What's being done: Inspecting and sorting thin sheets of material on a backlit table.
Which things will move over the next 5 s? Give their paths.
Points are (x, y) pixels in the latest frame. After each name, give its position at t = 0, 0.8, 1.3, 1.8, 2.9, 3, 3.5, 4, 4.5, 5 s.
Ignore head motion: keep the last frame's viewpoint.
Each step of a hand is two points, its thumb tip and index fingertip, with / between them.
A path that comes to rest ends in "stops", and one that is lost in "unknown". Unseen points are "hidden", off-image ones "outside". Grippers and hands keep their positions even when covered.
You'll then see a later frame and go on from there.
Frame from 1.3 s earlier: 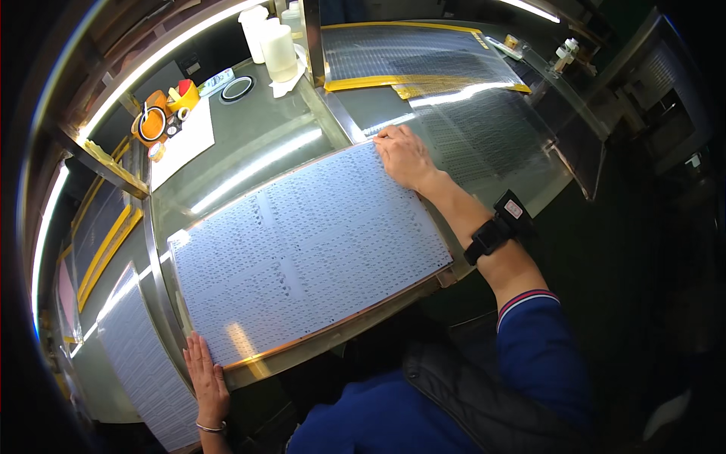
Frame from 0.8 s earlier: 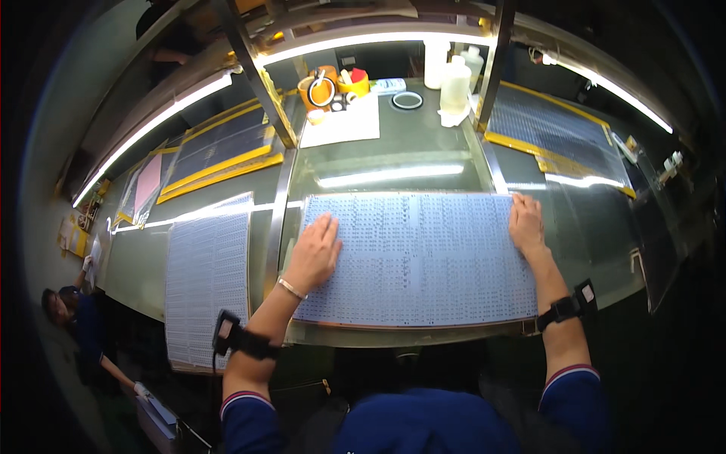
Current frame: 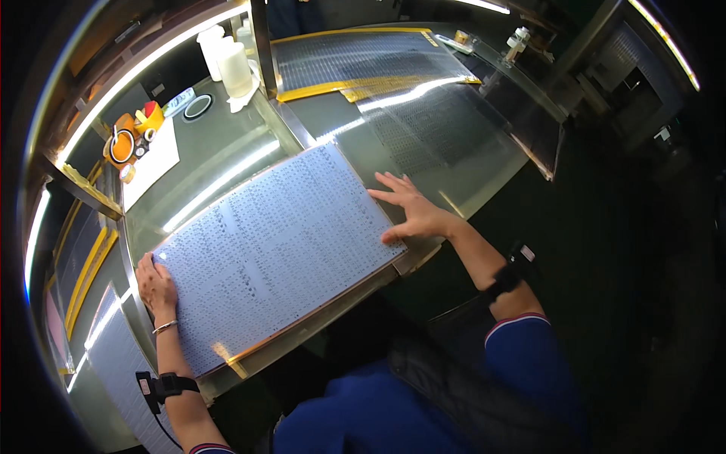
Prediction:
pale blue sheet with dark printed pattern: (272, 255) (272, 241) (292, 224) (261, 273) hidden hidden hidden hidden hidden hidden
blue-gray copper-edged grid sheet: (123, 369) (123, 369) (123, 369) (123, 369) (123, 369) (123, 369) (123, 369) (148, 383) (150, 380) (133, 369)
left hand: (155, 265)/(148, 254) (165, 254)/(144, 243) (168, 334)/(160, 324) (225, 368)/(193, 359) outside outside outside outside outside outside
right hand: (381, 239)/(371, 193) (300, 283)/(279, 247) (352, 228)/(356, 189) (409, 298)/(407, 246) unknown

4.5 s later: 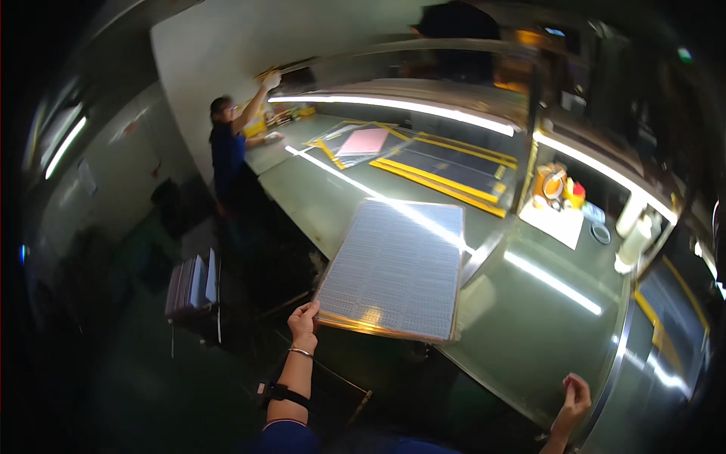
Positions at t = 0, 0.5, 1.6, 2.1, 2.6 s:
blue-gray copper-edged grid sheet: (397, 268) (379, 243) (493, 324) stops
left hand: (311, 303)/(310, 302) (281, 283)/(283, 286) (423, 400)/(432, 396) (441, 415)/(443, 410) (458, 419)/(460, 416)

